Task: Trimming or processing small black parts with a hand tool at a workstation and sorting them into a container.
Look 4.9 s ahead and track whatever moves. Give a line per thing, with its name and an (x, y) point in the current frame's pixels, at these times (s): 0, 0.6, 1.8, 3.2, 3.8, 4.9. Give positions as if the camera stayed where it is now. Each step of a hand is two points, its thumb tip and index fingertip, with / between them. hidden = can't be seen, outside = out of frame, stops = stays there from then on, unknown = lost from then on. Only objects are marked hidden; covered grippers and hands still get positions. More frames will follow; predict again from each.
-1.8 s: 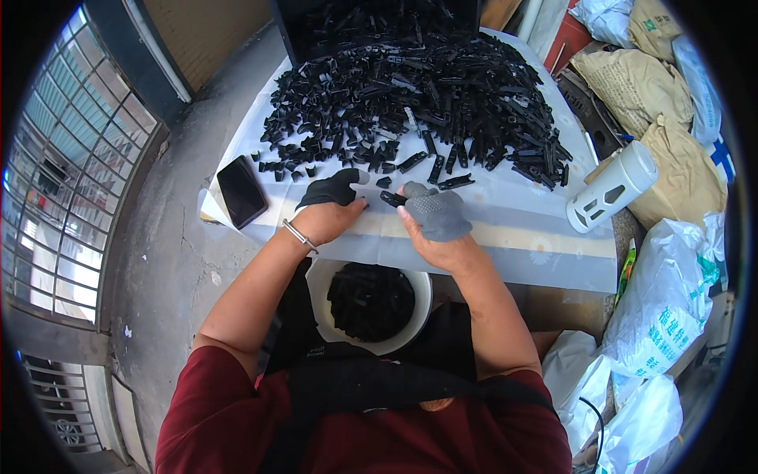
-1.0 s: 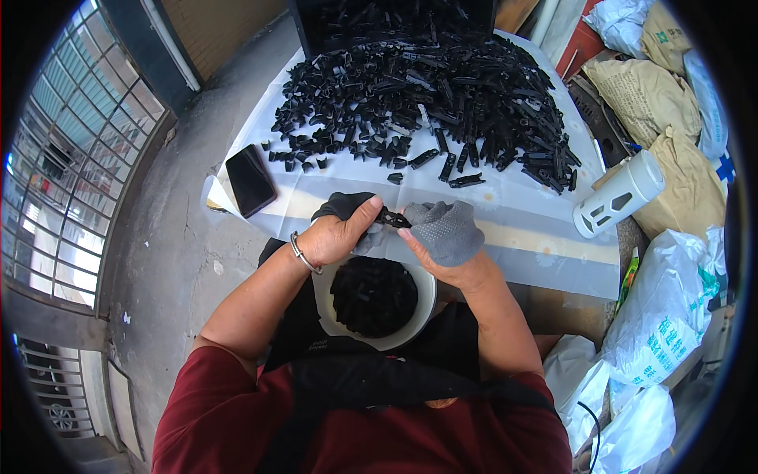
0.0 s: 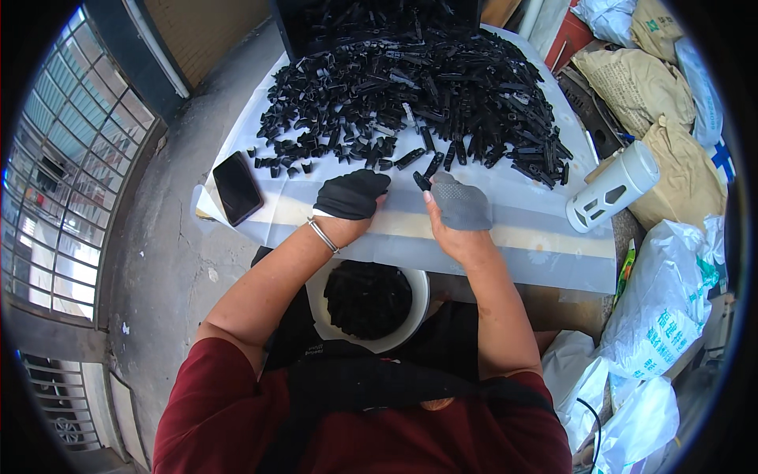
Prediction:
long black plastic part: (423, 181) (378, 227) hidden hidden hidden hidden
long black plastic part: (434, 165) (434, 165) hidden (378, 227) hidden hidden
long black plastic part: (409, 158) (409, 158) (409, 158) (409, 158) hidden (384, 209)
left hand: (378, 197)/(382, 186) (366, 207)/(378, 222) (386, 176)/(383, 173) (373, 211)/(369, 228) (366, 181)/(370, 164) (363, 200)/(359, 194)
right hand: (425, 199)/(432, 184) (377, 234)/(386, 216) (427, 184)/(432, 174) (381, 238)/(387, 234) (401, 178)/(409, 170) (376, 221)/(380, 207)

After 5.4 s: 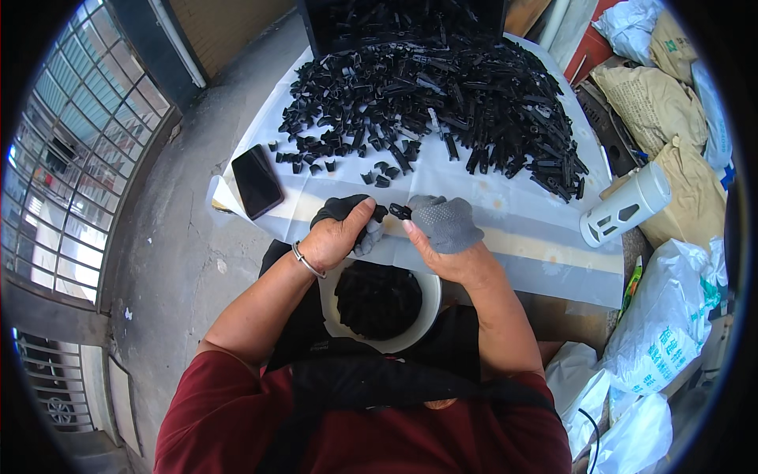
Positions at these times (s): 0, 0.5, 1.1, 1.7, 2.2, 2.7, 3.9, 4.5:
long black plastic part: (400, 212) (395, 218) (375, 227) (373, 225) (369, 230) (361, 235) hidden hidden
long black plastic part: (400, 159) (400, 159) (400, 159) (400, 159) (400, 159) (400, 159) (399, 191) (396, 208)
left hand: (368, 200)/(376, 220) (375, 200)/(375, 217) (342, 201)/(362, 224) (361, 213)/(361, 231) (363, 218)/(361, 237) (347, 210)/(355, 232) (383, 208)/(380, 175) (380, 202)/(384, 215)
right hand: (404, 227)/(414, 207) (402, 236)/(409, 224) (377, 246)/(384, 236) (377, 238)/(382, 235) (374, 248)/(380, 238) (369, 245)/(380, 235) (407, 198)/(408, 181) (387, 217)/(394, 195)

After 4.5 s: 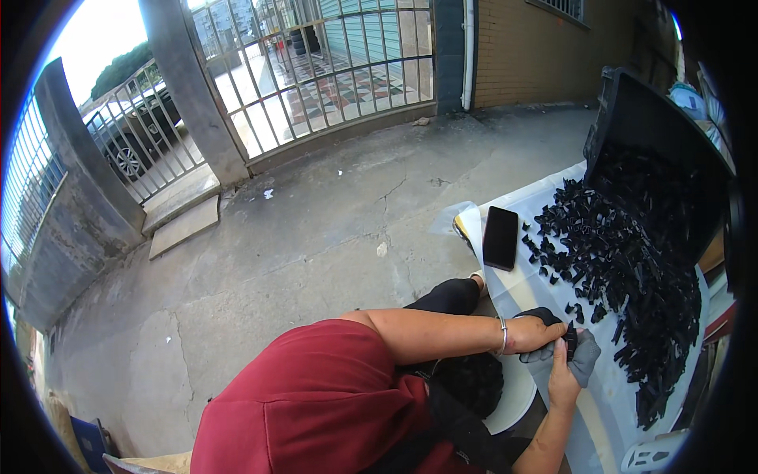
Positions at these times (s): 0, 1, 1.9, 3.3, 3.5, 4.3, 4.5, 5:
long black plastic part: (570, 340) (555, 337) hidden hidden hidden hidden hidden hidden
long black plastic part: hidden hidden hidden hidden (574, 349) (556, 345) (555, 342) (547, 331)
left hand: (563, 327)/(550, 337) (550, 324)/(539, 331) (568, 312)/(569, 303) (555, 316)/(564, 303) (551, 319)/(559, 305) (548, 350)/(547, 335) (539, 349)/(538, 340) (544, 313)/(529, 329)
right hand: (559, 341)/(573, 331) (534, 349)/(542, 346) (606, 345)/(615, 336) (582, 349)/(582, 341) (583, 351)/(583, 341) (550, 353)/(559, 336) (547, 352)/(557, 340) (546, 343)/(554, 334)

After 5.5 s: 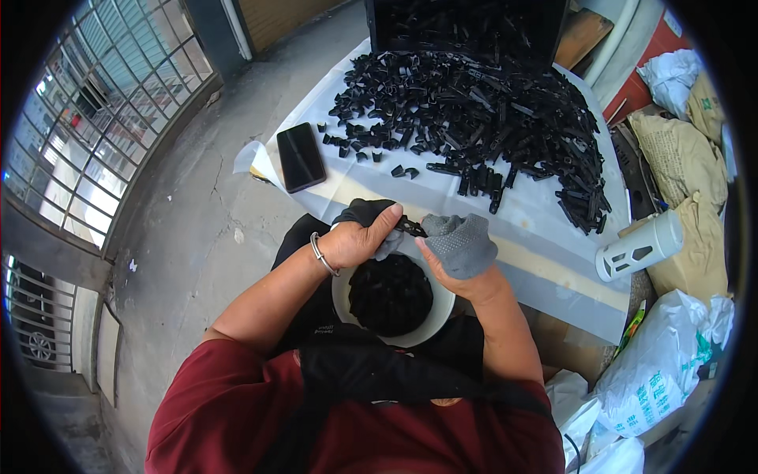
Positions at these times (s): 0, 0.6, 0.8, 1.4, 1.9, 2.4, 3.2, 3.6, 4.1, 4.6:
long black plastic part: hidden hidden hidden hidden (436, 217) (419, 207) (389, 244) hidden hidden hidden
long black plastic part: hidden hidden hidden hidden hidden (468, 188) (468, 188) (463, 187) (424, 226) (426, 218)
left hand: (402, 208)/(397, 229) (398, 170)/(392, 165) (412, 172)/(414, 170) (419, 190)/(414, 172) (429, 223)/(429, 196) (390, 194)/(396, 217) (392, 221)/(375, 224) (405, 178)/(413, 171) (411, 227)/(417, 217) (410, 196)/(406, 225)
right hand: (420, 239)/(427, 227) (504, 199)/(497, 180) (504, 201)/(501, 180) (496, 183)/(503, 170) (434, 229)/(434, 213) (425, 219)/(427, 206) (423, 239)/(434, 234) (471, 202)/(478, 196) (416, 241)/(425, 219) (431, 231)/(440, 221)

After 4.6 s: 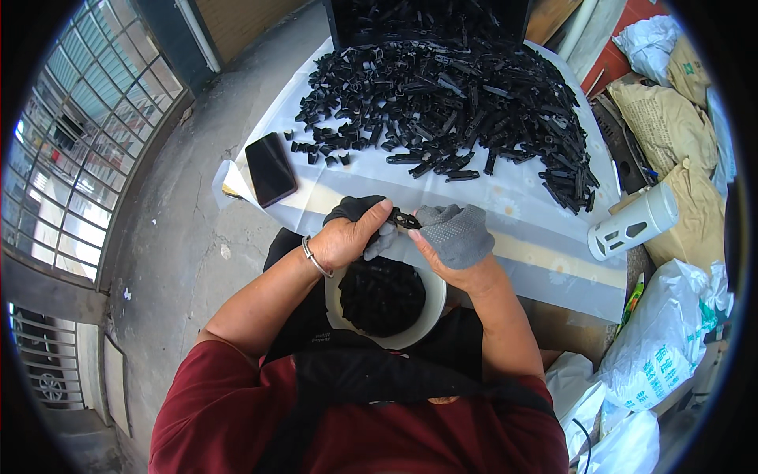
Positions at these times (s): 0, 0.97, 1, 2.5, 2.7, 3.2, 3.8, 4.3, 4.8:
long black plastic part: (462, 175) (445, 184) (445, 184) (423, 209) (424, 210) (420, 204) (408, 221) (406, 226) hidden
left hand: (386, 200)/(386, 230) (376, 163)/(380, 153) (374, 162)/(378, 153) (416, 196)/(424, 197) (409, 194)/(416, 207) (387, 180)/(399, 199) (398, 202)/(397, 222) (388, 205)/(389, 230) (402, 218)/(392, 212)
right hand: (412, 234)/(421, 222) (461, 196)/(462, 184) (460, 198)/(462, 185) (422, 223)/(429, 205) (417, 218)/(425, 197) (422, 213)/(425, 199) (412, 237)/(417, 226) (410, 241)/(417, 232) (449, 179)/(456, 178)

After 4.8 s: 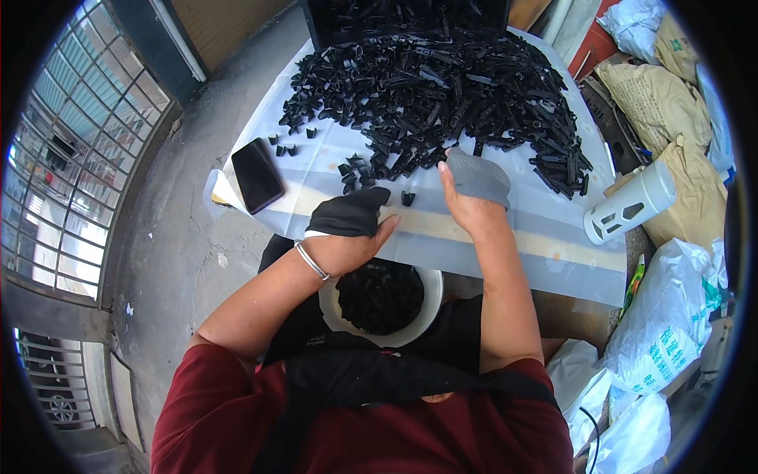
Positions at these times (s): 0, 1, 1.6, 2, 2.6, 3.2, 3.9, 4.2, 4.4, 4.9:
long black plastic part: hidden hidden hidden hidden (428, 202) (404, 228) (402, 235) (395, 243) (386, 249) hidden
small black plastic clip: (407, 198) (397, 212) (398, 224) (384, 210) (397, 223) hidden hidden hidden hidden hidden
handful of black plastic parts: hidden hidden (426, 70) (436, 172) (447, 167) stops
left hand: (391, 215)/(381, 210) (391, 208)/(389, 205) (392, 224)/(393, 214) (381, 207)/(378, 194) (391, 216)/(391, 178) (383, 214)/(387, 235) (381, 220)/(381, 235) (383, 233)/(379, 246) (377, 241)/(375, 254) (354, 209)/(345, 201)
right hand: (437, 172)/(445, 170) (438, 174)/(442, 167) (404, 92)/(412, 90) (439, 152)/(449, 146) (427, 209)/(428, 193) (403, 244)/(412, 222) (410, 251)/(417, 245) (394, 259)/(396, 249) (384, 264)/(384, 255) (413, 237)/(411, 225)

